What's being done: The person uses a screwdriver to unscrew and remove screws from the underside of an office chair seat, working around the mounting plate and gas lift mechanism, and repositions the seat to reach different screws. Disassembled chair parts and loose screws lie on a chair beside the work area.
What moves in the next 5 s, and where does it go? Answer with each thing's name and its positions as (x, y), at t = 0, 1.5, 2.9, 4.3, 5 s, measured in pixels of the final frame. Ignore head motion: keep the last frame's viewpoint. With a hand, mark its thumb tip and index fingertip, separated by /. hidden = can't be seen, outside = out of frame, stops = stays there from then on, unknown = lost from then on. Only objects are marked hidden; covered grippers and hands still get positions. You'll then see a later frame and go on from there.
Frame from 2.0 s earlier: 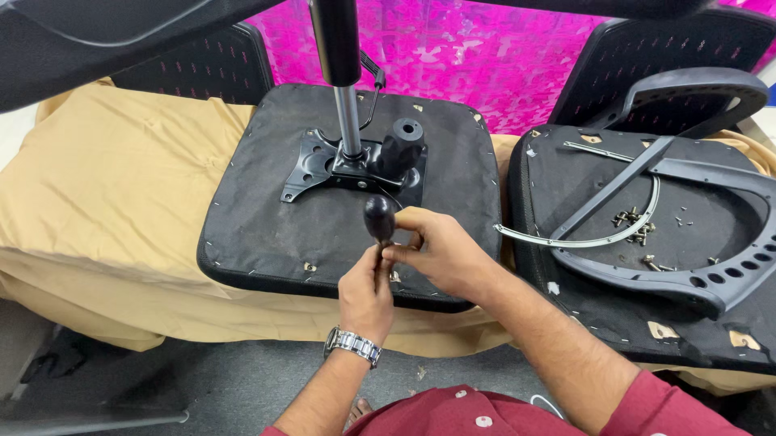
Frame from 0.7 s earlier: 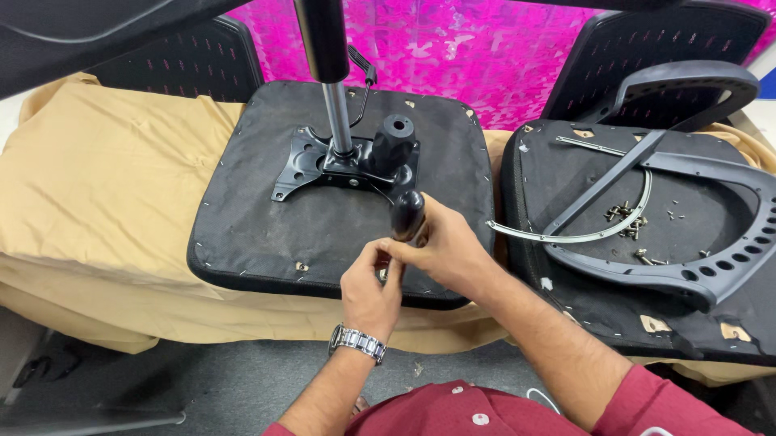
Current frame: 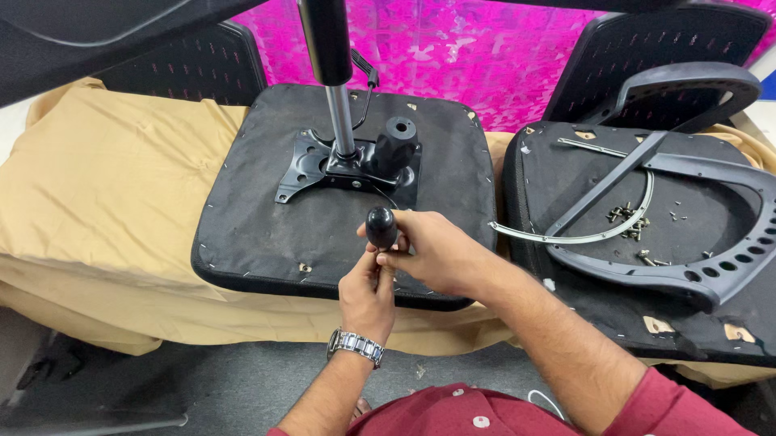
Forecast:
black-handled screwdriver: (382, 239) (394, 236) (391, 233) (410, 231) (391, 238)
right hand: (376, 264)/(370, 237) (382, 263)/(378, 228) (377, 252)/(392, 232) (384, 253)/(408, 237) (386, 259)/(394, 241)

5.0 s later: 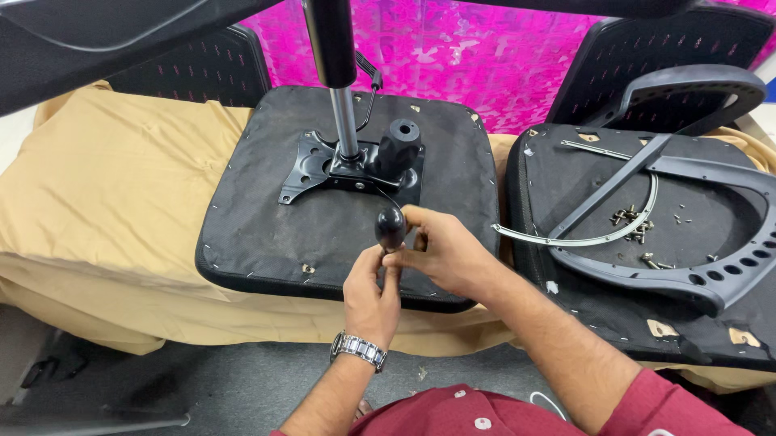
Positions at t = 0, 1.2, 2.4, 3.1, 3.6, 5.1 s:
black-handled screwdriver: (390, 241) (401, 235) (403, 233) (392, 228) (400, 233) (411, 228)
right hand: (386, 262)/(394, 243) (389, 257)/(381, 231) (382, 249)/(402, 230) (393, 252)/(396, 220) (387, 259)/(386, 220) (390, 252)/(404, 230)

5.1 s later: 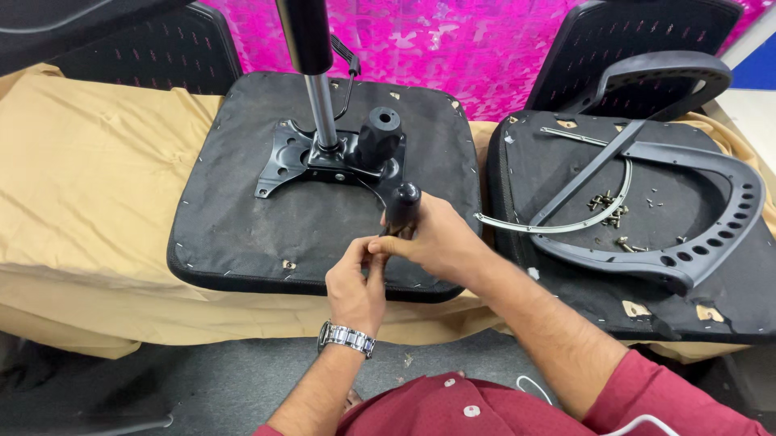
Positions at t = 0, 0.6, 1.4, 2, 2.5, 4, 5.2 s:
black-handled screwdriver: (396, 222) (387, 222) (377, 226) (372, 227) (387, 223) (375, 231) (386, 234)
left hand: (382, 247)/(380, 240) (380, 246)/(377, 232) (386, 253)/(367, 229) (378, 249)/(380, 238) (381, 248)/(381, 234) (383, 253)/(376, 232) (384, 252)/(381, 246)
right hand: (375, 248)/(389, 224) (373, 248)/(392, 225) (371, 250)/(372, 229) (363, 252)/(368, 232) (372, 245)/(378, 225) (367, 255)/(372, 227) (378, 262)/(372, 242)

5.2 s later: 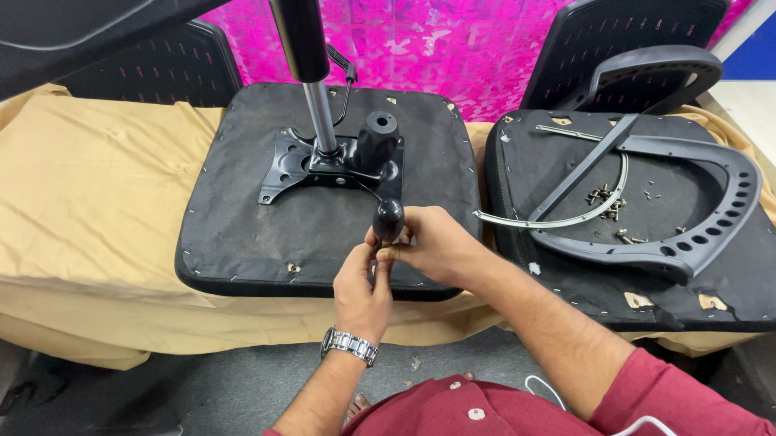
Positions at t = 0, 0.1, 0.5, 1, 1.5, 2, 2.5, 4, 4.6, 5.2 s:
black-handled screwdriver: (387, 234) (396, 232) (395, 229) (399, 224) (400, 225) (406, 235) (404, 240) (377, 233) (373, 233) (403, 225)
right hand: (379, 261)/(373, 242) (373, 256)/(394, 235) (378, 252)/(377, 239) (377, 241)/(395, 225) (378, 246)/(394, 228) (384, 258)/(412, 238) (383, 257)/(411, 235) (366, 258)/(380, 228) (363, 259)/(379, 233) (369, 243)/(396, 226)

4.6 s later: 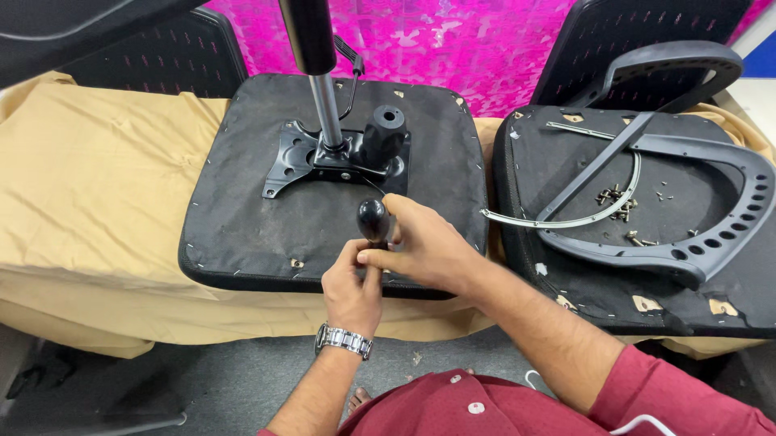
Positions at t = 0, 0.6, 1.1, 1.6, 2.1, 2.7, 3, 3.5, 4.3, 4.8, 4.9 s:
black-handled screwdriver: (375, 231) (405, 223) (447, 204) (572, 235) (561, 231) (617, 220) (652, 224) (638, 206) (668, 213) (570, 210) (539, 209)
small silver screw: hidden hidden hidden hidden hidden hidden hidden hidden (634, 199) (535, 213) (505, 214)
left hand: (375, 252)/(373, 244) (378, 248)/(379, 237) (395, 264)/(394, 259) (397, 317)/(403, 292) (393, 305)/(382, 264) (390, 302)/(386, 265) (419, 295)/(423, 264) (573, 227)/(585, 220) (572, 239)/(585, 237) (531, 211)/(533, 206) (498, 216)/(497, 213)
right hand: (364, 258)/(381, 232) (370, 241)/(399, 224) (418, 212)/(424, 214) (550, 220)/(547, 226) (540, 221)/(536, 224) (591, 209)/(585, 208) (625, 214)/(626, 224) (620, 208)/(624, 220) (643, 201)/(646, 210) (542, 214)/(538, 222) (514, 216)/(507, 220)

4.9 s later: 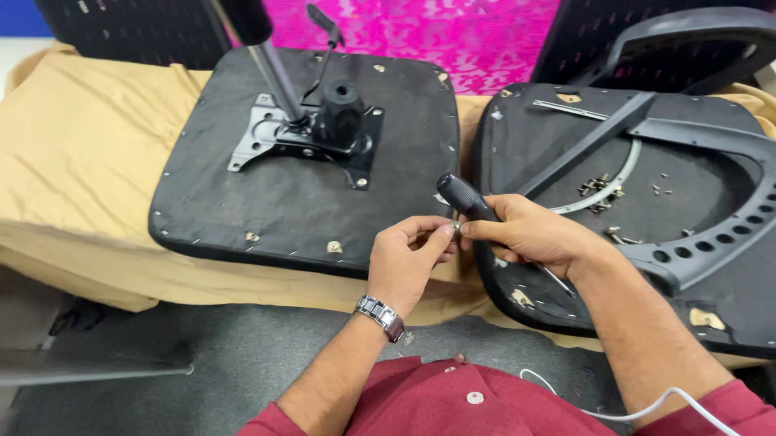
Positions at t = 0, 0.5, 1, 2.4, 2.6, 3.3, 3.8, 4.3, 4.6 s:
black-handled screwdriver: (490, 223) (326, 240) (308, 246) (289, 191) (282, 199) (271, 202) (272, 224) (275, 191) (297, 194)
small silver screw: (456, 226) (294, 245) (277, 253) (278, 258) (280, 260) (266, 261) (260, 258) (273, 253) (279, 253)
left hand: (447, 228)/(451, 225) (285, 253)/(284, 236) (275, 264)/(271, 247) (281, 262)/(277, 249) (283, 263)/(280, 250) (269, 266)/(269, 251) (262, 263)/(264, 249) (279, 259)/(272, 244) (282, 257)/(277, 243)
right hand: (462, 230)/(458, 233) (304, 245)/(306, 248) (283, 250)/(294, 257) (276, 186)/(279, 186) (268, 196)/(271, 195) (258, 200)/(263, 197) (285, 215)/(282, 207) (261, 191)/(265, 186) (285, 196)/(286, 183)

